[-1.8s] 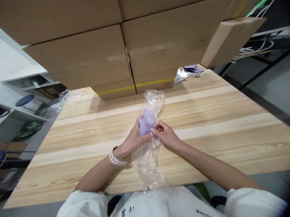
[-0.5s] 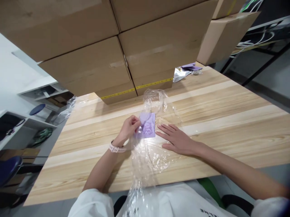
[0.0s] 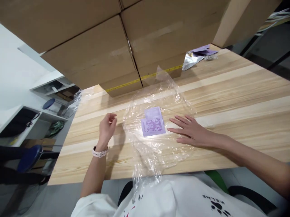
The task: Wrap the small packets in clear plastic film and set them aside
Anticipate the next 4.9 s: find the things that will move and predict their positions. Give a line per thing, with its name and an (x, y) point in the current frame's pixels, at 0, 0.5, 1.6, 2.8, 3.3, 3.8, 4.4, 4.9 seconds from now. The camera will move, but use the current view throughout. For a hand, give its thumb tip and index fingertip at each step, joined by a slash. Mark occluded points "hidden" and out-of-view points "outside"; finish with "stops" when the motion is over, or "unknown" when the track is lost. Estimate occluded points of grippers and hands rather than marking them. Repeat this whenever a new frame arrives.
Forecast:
stack of purple packets: (153, 122) (153, 121) (146, 123) (221, 68) (204, 67) stops
clear plastic film sheet: (156, 127) (156, 127) (156, 127) (156, 127) (156, 127) (153, 130) (155, 113) (149, 115)
left hand: (120, 119)/(120, 116) (147, 125)/(145, 124) (147, 115)/(147, 114) (175, 133)/(178, 117) (171, 133)/(177, 119) (124, 149)/(130, 144) (126, 105)/(123, 100) (156, 137)/(157, 122)
right hand: (176, 139)/(167, 130) (176, 139)/(167, 130) (176, 139)/(168, 130) (220, 66)/(223, 65) (194, 92)/(193, 89) (198, 137)/(187, 133) (207, 112)/(203, 110) (184, 122)/(179, 117)

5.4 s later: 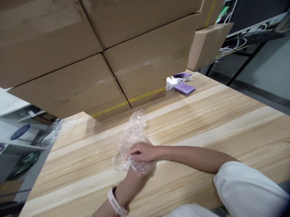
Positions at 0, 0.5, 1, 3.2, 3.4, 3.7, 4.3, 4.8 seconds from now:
clear plastic film sheet: (134, 145) (135, 136) (138, 146) hidden (78, 127) stops
gold and red sachets: hidden hidden hidden hidden (87, 122) (95, 133) (141, 154) (151, 145)
clear plastic film sheet: hidden hidden hidden hidden (91, 122) (98, 131) (139, 148) (154, 145)
left hand: (146, 168)/(154, 162) (132, 151)/(130, 149) (138, 154)/(133, 151) unknown
right hand: (133, 160)/(129, 163) (144, 144)/(136, 143) (141, 174)/(130, 155) (125, 161)/(122, 165) (125, 161)/(123, 165) (126, 158)/(122, 161) (141, 162)/(134, 148) (159, 151)/(157, 148)

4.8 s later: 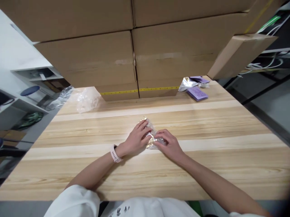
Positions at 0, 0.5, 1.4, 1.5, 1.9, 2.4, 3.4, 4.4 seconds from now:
gold and red sachets: (149, 135) (148, 134) (143, 138) (144, 138) (145, 137) (147, 134) (148, 137) (143, 139)
clear plastic film sheet: (151, 135) (157, 138) (152, 149) (152, 149) (151, 149) (147, 149) (149, 141) (148, 141)
thin pale tie: hidden hidden (167, 126) (167, 126) (170, 122) (173, 118) stops
left hand: (151, 137)/(153, 132) (151, 138)/(151, 134) (146, 140)/(145, 141) (147, 140)/(145, 141) (149, 143)/(146, 141) (142, 144)/(151, 129) (139, 143)/(153, 137) (110, 142)/(107, 130)
right hand: (155, 142)/(154, 139) (167, 128)/(170, 122) (169, 128)/(171, 126) (169, 127)/(170, 125) (154, 147)/(154, 127) (156, 143)/(155, 128) unknown

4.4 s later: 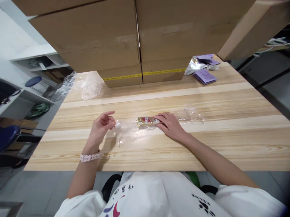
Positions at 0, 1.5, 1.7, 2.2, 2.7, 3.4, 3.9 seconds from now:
gold and red sachets: (148, 122) (148, 117) (149, 117) (142, 115) (147, 122) stops
clear plastic film sheet: (152, 124) (151, 123) (150, 123) (149, 123) (154, 125) (153, 125) (145, 124)
left hand: (116, 123)/(113, 113) (147, 123)/(147, 121) (147, 122)/(146, 118) (140, 116)/(141, 113) (142, 119)/(141, 112) (142, 116)/(139, 109) (110, 106)/(108, 101)
right hand: (157, 124)/(153, 118) (171, 115)/(167, 112) (156, 129)/(153, 127) (159, 125)/(157, 128) (173, 117)/(173, 121) (151, 141)/(145, 133) (152, 142)/(147, 135)

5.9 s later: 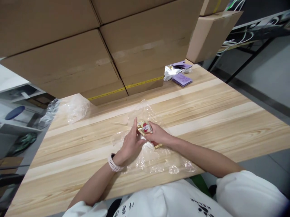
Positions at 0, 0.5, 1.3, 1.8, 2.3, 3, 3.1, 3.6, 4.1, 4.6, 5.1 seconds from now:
stack of purple packets: (182, 80) (182, 80) (182, 80) (175, 70) hidden hidden hidden hidden hidden hidden hidden
gold and red sachets: (148, 132) (168, 118) (194, 92) (187, 69) (177, 71) (164, 72) (164, 72) (165, 71) (170, 68) hidden hidden
clear plastic film sheet: (150, 142) (86, 120) (84, 124) stops
left hand: (145, 139)/(136, 118) (79, 124)/(82, 120) (184, 103)/(186, 90) (178, 79)/(176, 73) (170, 81)/(172, 76) (168, 80)/(170, 77) (169, 81)/(170, 77) (169, 80)/(170, 77) (169, 80)/(171, 77) (176, 81)/(177, 81) (171, 108)/(174, 108)
right hand: (146, 136)/(143, 128) (161, 110)/(162, 111) (184, 94)/(195, 83) (175, 75)/(183, 66) unknown

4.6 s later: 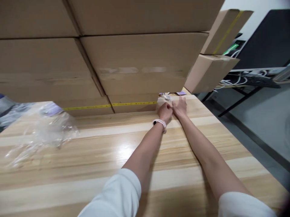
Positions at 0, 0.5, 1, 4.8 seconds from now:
left hand: (170, 109)/(171, 109) (158, 143)/(161, 145) (65, 137)/(64, 138) unknown
right hand: (173, 102)/(179, 97) (180, 117)/(184, 110) (139, 141)/(137, 130) unknown

